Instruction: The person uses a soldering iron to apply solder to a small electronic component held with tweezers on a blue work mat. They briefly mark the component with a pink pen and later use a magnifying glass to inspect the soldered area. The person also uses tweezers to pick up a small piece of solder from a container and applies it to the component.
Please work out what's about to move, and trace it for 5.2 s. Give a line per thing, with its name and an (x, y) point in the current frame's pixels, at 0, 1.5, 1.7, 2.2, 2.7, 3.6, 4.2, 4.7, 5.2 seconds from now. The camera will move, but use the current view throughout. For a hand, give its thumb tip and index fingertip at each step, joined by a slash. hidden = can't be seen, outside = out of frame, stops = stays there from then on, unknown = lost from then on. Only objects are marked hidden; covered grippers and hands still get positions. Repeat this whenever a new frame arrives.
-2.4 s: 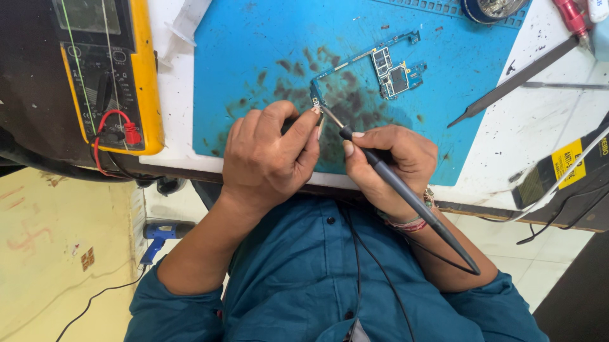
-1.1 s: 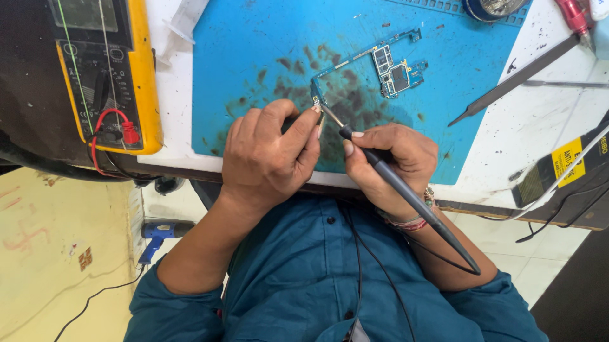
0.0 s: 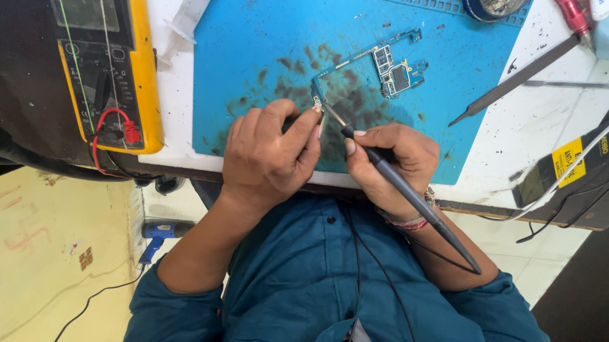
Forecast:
dark grey soldering iron: (399, 182) (400, 186) (400, 186) (400, 184) (400, 184) (415, 187) (378, 91) hidden hidden
left hand: (316, 127)/(316, 108) (315, 127)/(317, 107) (316, 127)/(316, 108) (316, 127)/(316, 108) (316, 127)/(316, 108) (314, 128)/(305, 108) (280, 184)/(257, 181) (273, 231)/(246, 242) (282, 214)/(269, 216)
right hand: (350, 143)/(359, 136) (353, 145)/(362, 140) (354, 145)/(362, 141) (351, 143)/(360, 139) (353, 143)/(360, 137) (370, 139)/(382, 135) (265, 50)/(307, 51) unknown

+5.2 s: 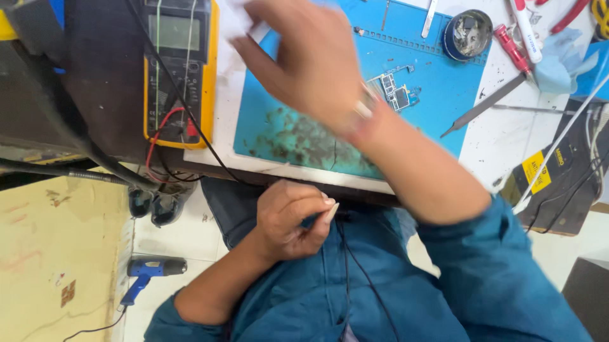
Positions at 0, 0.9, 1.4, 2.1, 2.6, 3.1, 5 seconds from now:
small white magnifying glass: hidden hidden hidden hidden (564, 63) (384, 140) (360, 139)
left hand: (332, 207)/(328, 203) (356, 132)/(347, 91) (354, 134)/(355, 97) (350, 135)/(351, 98) (347, 139)/(348, 114) (344, 145)/(348, 125) (345, 148)/(342, 135)
right hand: (250, 43)/(255, 20) (540, 221)/(558, 217) (420, 202)/(435, 199) (548, 98)/(543, 71) (546, 88)/(558, 76) (384, 152)/(398, 139) (356, 150)/(379, 135)

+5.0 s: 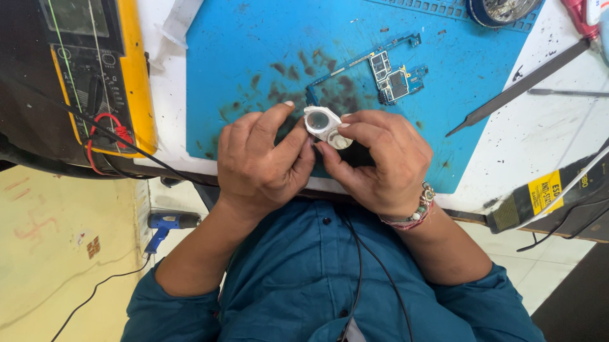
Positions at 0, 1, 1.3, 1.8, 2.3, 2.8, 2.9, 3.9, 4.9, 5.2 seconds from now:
small white magnifying glass: (326, 127) (327, 127) (326, 128) (327, 129) (454, 90) (459, 82) stops
round blue tin of solder paste: (502, 8) (502, 8) (502, 8) (502, 8) (502, 8) (502, 8) (502, 8) (502, 8) (311, 133) (303, 131)
black and yellow ESD packet: (545, 193) (545, 193) (545, 193) (545, 193) (545, 193) (545, 193) (545, 193) hidden (484, 231) hidden
left hand: (309, 138)/(304, 121) (308, 139)/(305, 119) (309, 138)/(305, 120) (309, 137)/(305, 119) (310, 139)/(303, 111) (266, 91)/(232, 48) (273, 87)/(236, 36) (311, 128)/(293, 79) (329, 164)/(285, 102) (323, 157)/(278, 104)
right hand: (321, 141)/(346, 126) (321, 141)/(348, 131) (322, 141)/(348, 135) (322, 142)/(351, 136) (449, 101)/(473, 102) (401, 116)/(413, 118) (403, 113)/(415, 116) outside (344, 152)/(359, 120) (421, 123)/(440, 81)

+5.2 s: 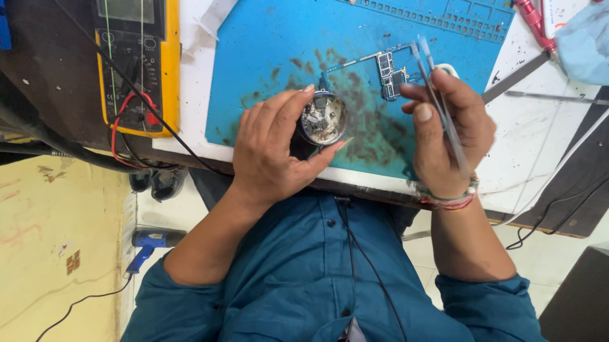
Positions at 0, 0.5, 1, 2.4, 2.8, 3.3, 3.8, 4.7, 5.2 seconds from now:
round blue tin of solder paste: (323, 120) (321, 119) (324, 122) (323, 118) (321, 117) (319, 115) (306, 101) (269, 59) (269, 59)
metal tweezers: (443, 109) (396, 144) (392, 158) (371, 158) (381, 153) (370, 174) (407, 148) (407, 136) (416, 143)
left hand: (338, 144)/(307, 91) (333, 134)/(310, 90) (332, 135)/(320, 95) (331, 137)/(313, 89) (334, 133)/(311, 88) (328, 137)/(310, 88) (328, 127)/(283, 70) (343, 134)/(338, 118) (343, 135)/(338, 125)
right hand: (422, 106)/(436, 75) (374, 138)/(379, 119) (363, 143)/(367, 132) (349, 148)/(349, 137) (358, 143)/(365, 130) (344, 166)/(345, 159) (389, 144)/(393, 124) (397, 138)/(395, 121) (397, 149)/(399, 130)

